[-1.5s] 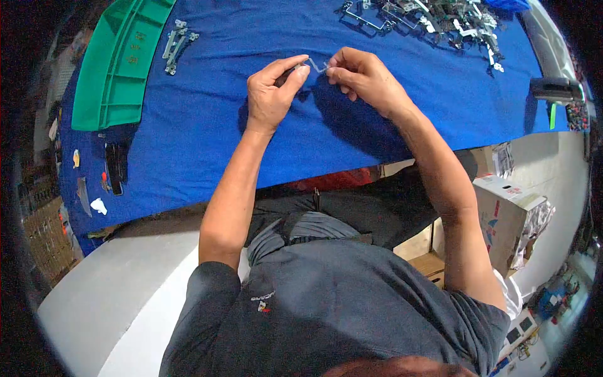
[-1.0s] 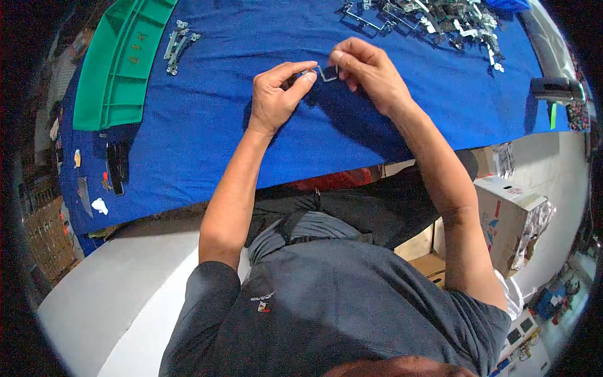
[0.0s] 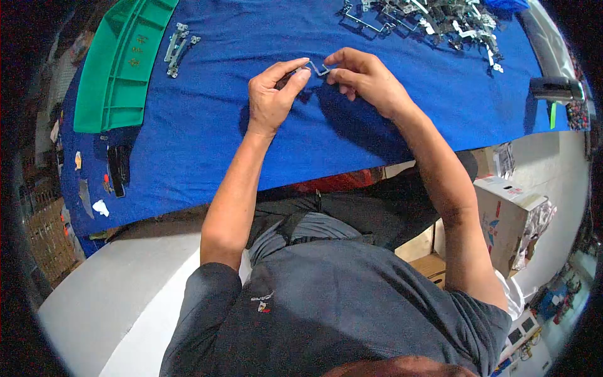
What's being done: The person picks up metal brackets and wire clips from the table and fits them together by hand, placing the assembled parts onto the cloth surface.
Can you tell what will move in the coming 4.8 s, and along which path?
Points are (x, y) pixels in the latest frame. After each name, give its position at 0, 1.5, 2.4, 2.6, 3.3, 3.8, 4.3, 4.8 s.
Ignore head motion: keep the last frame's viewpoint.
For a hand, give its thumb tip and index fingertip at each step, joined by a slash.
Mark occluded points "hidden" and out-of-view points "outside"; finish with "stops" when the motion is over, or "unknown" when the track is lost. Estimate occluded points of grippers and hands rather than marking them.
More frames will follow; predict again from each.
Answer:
left hand: (305, 72)/(306, 61) (306, 75)/(308, 63) (297, 65)/(300, 58) (302, 70)/(303, 60) (300, 68)/(304, 61) (300, 68)/(302, 59) (309, 76)/(311, 66) (295, 63)/(299, 57)
right hand: (330, 69)/(327, 72) (331, 67)/(326, 73) (327, 70)/(328, 76) (329, 73)/(329, 76) (336, 54)/(334, 60) (328, 72)/(328, 77) stops

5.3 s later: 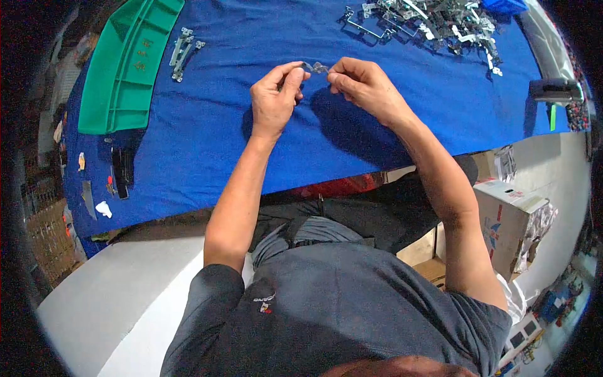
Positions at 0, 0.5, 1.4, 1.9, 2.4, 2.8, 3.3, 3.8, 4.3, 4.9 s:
bent metal bracket: (312, 68) (317, 74) (312, 68) (316, 71) (320, 73) (313, 68) (313, 70) (317, 72) (322, 77) (313, 70)
left hand: (297, 69)/(302, 64) (306, 77)/(307, 66) (301, 70)/(304, 65) (308, 76)/(306, 65) (313, 81)/(312, 68) (308, 76)/(306, 66) (302, 72)/(302, 64) (309, 78)/(307, 66) (316, 82)/(313, 69) (304, 73)/(303, 66)
right hand: (329, 77)/(330, 83) (331, 78)/(330, 81) (331, 73)/(331, 79) (330, 77)/(332, 80) (330, 78)/(329, 77) (338, 63)/(336, 67) (329, 78)/(328, 83) (332, 78)/(333, 79) (336, 66)/(335, 64) (330, 77)/(328, 81)

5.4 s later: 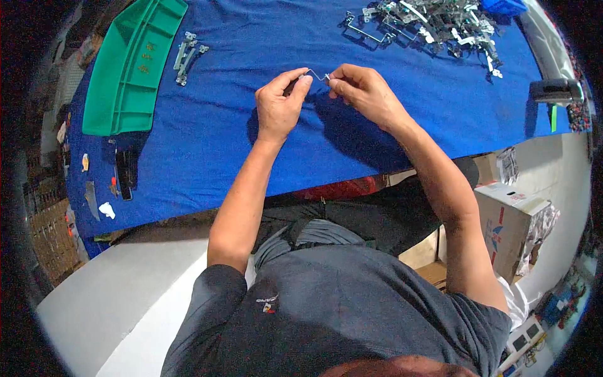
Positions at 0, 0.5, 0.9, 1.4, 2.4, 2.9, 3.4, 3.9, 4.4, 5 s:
left hand: (307, 78)/(306, 70) (314, 83)/(311, 72) (316, 84)/(314, 74) (305, 77)/(304, 71) (317, 85)/(314, 74) (303, 75)/(303, 71) (311, 82)/(309, 72) (318, 86)/(315, 75) (303, 76)/(302, 70) (314, 84)/(310, 72)
right hand: (331, 83)/(331, 86) (330, 81)/(327, 77) (337, 70)/(338, 72) (329, 83)/(329, 87) (329, 86)/(331, 85) (331, 79)/(328, 85) (333, 83)/(335, 79) (331, 83)/(332, 82) (328, 83)/(328, 87) (331, 83)/(333, 79)

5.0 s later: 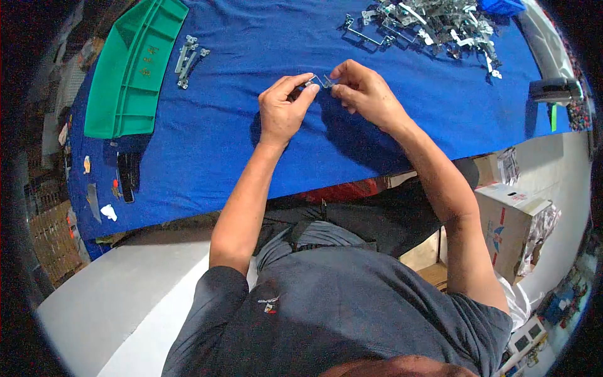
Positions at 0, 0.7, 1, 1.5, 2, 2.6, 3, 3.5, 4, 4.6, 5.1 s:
left hand: (315, 87)/(311, 75) (306, 79)/(305, 74) (306, 80)/(305, 75) (313, 85)/(310, 75) (318, 89)/(314, 78) (307, 81)/(305, 75) (309, 84)/(307, 76) (317, 89)/(313, 78) (305, 80)/(304, 75) (315, 87)/(311, 76) (303, 79)/(302, 74)
right hand: (332, 86)/(334, 82) (333, 80)/(332, 85) (329, 84)/(330, 88) (333, 87)/(335, 87) (337, 74)/(337, 73) (332, 85)/(333, 89) (331, 86)/(334, 89) (331, 82)/(333, 78) (329, 85)/(328, 88) (329, 88)/(330, 84) (331, 81)/(331, 86)

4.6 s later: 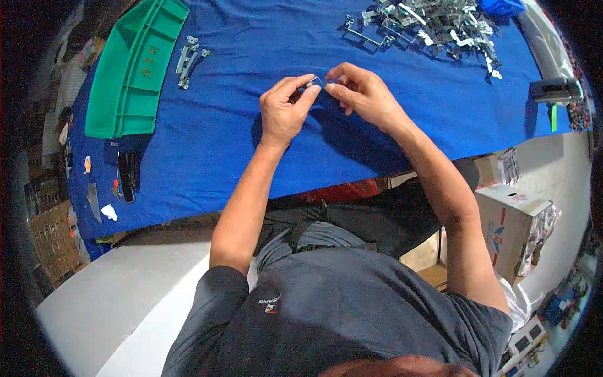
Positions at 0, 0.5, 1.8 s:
left hand: (315, 88)/(312, 76) (304, 79)/(303, 74) (314, 86)/(311, 76)
right hand: (330, 88)/(331, 85) (332, 81)/(331, 86) (338, 71)/(339, 71)

